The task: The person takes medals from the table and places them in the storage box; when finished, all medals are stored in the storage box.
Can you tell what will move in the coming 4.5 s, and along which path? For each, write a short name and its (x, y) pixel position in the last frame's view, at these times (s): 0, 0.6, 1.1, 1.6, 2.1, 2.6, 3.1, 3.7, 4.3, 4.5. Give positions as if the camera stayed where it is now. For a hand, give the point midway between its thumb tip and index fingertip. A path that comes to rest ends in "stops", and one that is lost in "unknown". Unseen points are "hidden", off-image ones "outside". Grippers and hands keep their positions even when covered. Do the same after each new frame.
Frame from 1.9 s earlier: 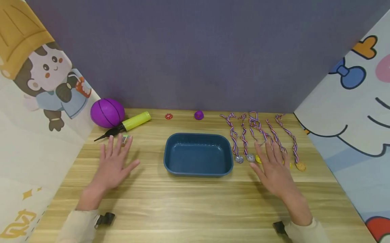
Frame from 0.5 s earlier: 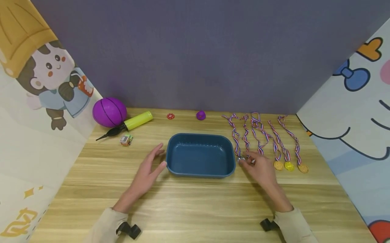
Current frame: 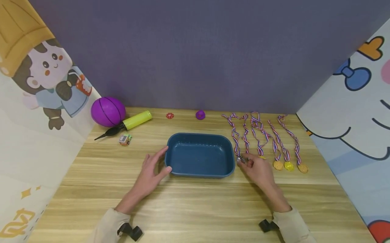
silver medal with striped ribbon: (240, 159) (240, 159) (240, 160) (241, 160) (243, 154) (247, 147) (248, 140) (252, 128) (259, 119) (263, 116)
right hand: (243, 160) (243, 160) (243, 161) (244, 160) (247, 156) (251, 148) (252, 141) (257, 129) (264, 121) (267, 118)

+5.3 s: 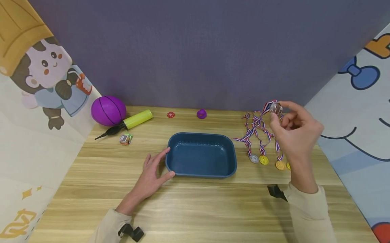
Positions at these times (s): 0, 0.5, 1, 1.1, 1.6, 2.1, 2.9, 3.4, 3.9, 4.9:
silver medal with striped ribbon: (275, 108) (271, 109) (241, 121) (239, 123) (227, 122) (202, 143) (182, 157) (181, 162) (179, 165) (179, 166)
right hand: (281, 110) (275, 109) (244, 122) (241, 124) (229, 123) (204, 145) (183, 159) (180, 164) (179, 167) (187, 160)

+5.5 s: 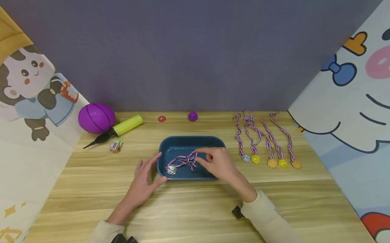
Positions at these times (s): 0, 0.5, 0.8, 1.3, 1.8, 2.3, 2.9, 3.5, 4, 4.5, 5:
silver medal with striped ribbon: (246, 159) (246, 159) (246, 159) (246, 159) (246, 159) (246, 158) (246, 159) (244, 161) (243, 161) (246, 155) (247, 146)
right hand: (196, 157) (214, 153) (225, 154) (239, 156) (247, 159) (249, 159) (248, 159) (247, 163) (246, 163) (249, 158) (250, 148)

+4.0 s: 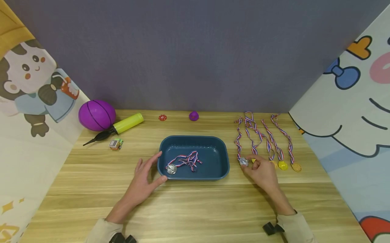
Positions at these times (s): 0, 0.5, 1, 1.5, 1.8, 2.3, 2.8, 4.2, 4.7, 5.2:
silver medal with striped ribbon: (244, 162) (247, 156) (248, 147) (255, 136) (256, 130) (260, 121) (263, 113) (202, 153) (194, 161) (188, 165)
right hand: (247, 164) (250, 159) (251, 149) (259, 138) (260, 133) (265, 123) (269, 114) (204, 155) (194, 163) (188, 167)

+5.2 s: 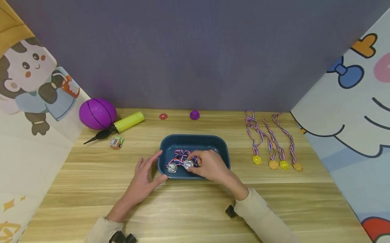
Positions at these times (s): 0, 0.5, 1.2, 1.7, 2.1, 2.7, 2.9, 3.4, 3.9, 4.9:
right hand: (188, 166) (186, 169) (187, 165) (194, 159) (208, 155) (232, 156) (240, 155) (253, 157) (260, 159) (260, 161)

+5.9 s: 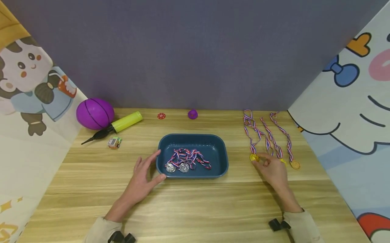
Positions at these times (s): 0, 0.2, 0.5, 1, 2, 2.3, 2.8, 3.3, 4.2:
gold medal with striped ribbon: (254, 158) (255, 158) (254, 157) (256, 153) (259, 139) (256, 137) (258, 133) (259, 129) (238, 141)
right hand: (257, 159) (257, 160) (258, 158) (260, 156) (262, 140) (260, 138) (262, 134) (263, 131) (242, 143)

